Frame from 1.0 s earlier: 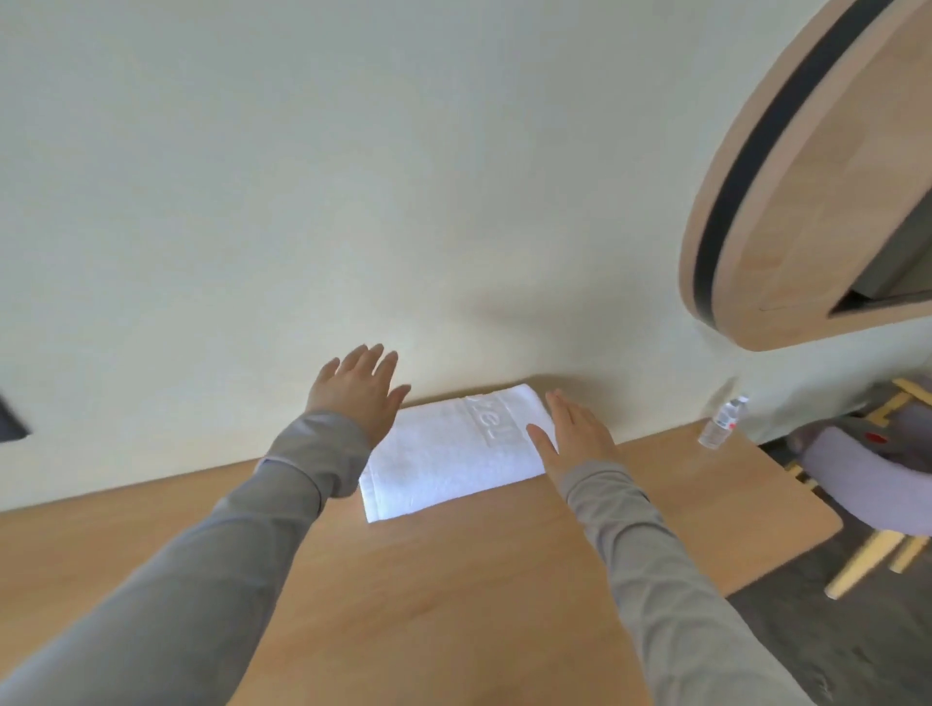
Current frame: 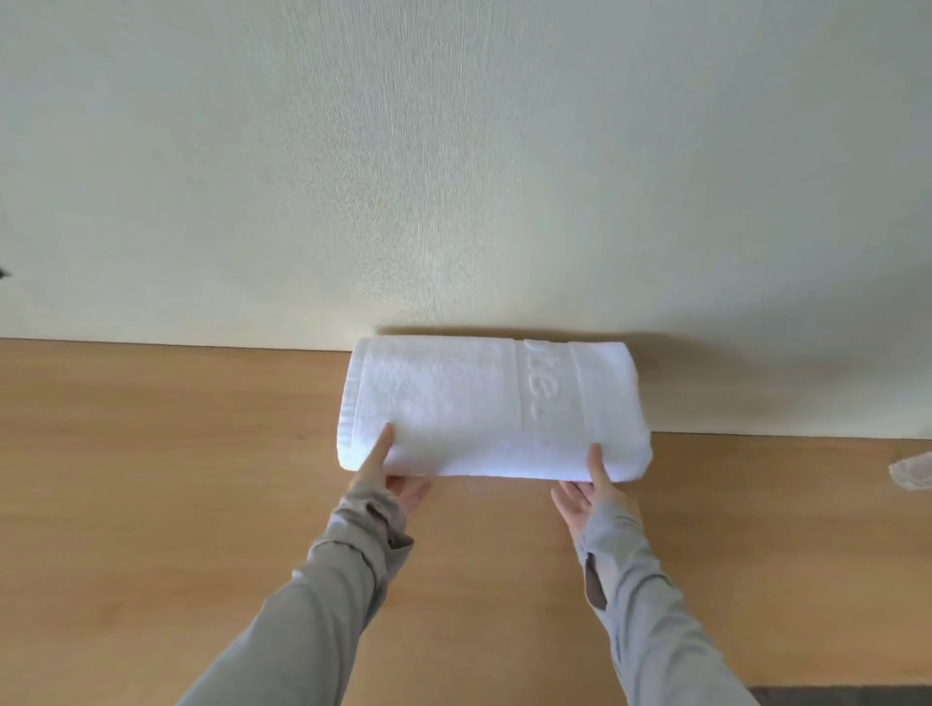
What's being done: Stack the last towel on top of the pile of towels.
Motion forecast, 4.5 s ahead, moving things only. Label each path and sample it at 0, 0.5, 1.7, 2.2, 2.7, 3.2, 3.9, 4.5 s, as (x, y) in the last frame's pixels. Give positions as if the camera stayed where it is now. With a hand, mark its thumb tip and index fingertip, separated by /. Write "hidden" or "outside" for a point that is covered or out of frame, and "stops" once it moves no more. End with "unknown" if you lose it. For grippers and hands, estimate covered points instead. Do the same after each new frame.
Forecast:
folded white towel with embossed lettering: (492, 408) (494, 399) outside outside outside outside outside outside
left hand: (398, 423)/(408, 457) (404, 404)/(406, 428) outside unknown
right hand: (582, 444)/(573, 459) (584, 403)/(577, 411) (112, 384)/(174, 400) outside unknown

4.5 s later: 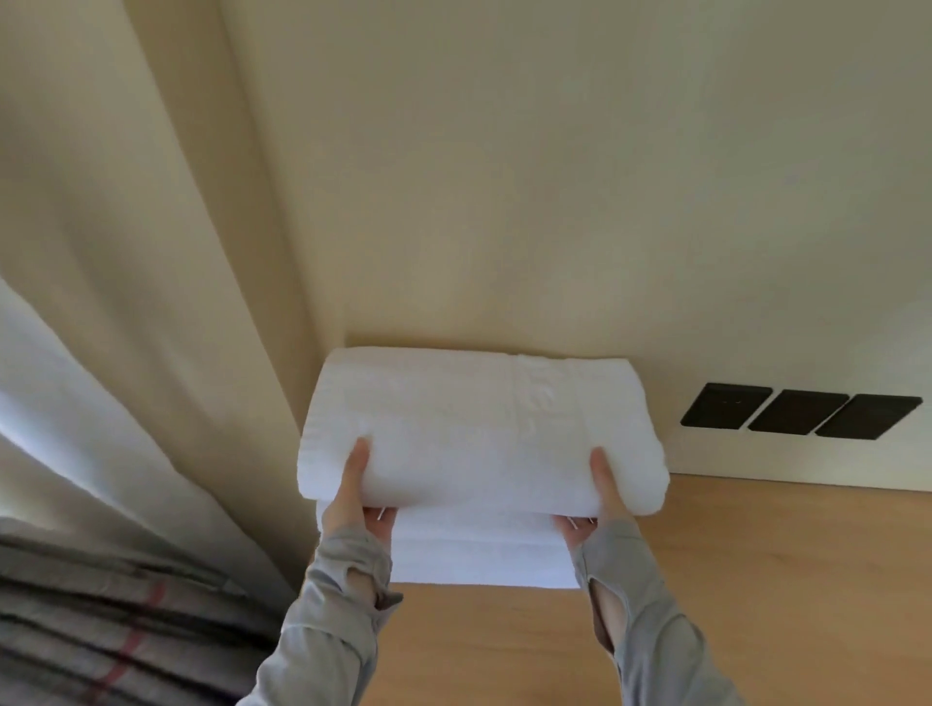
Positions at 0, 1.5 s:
left hand: (374, 444)/(364, 451) (403, 406)/(389, 366)
right hand: (587, 449)/(592, 466) (559, 409)/(568, 379)

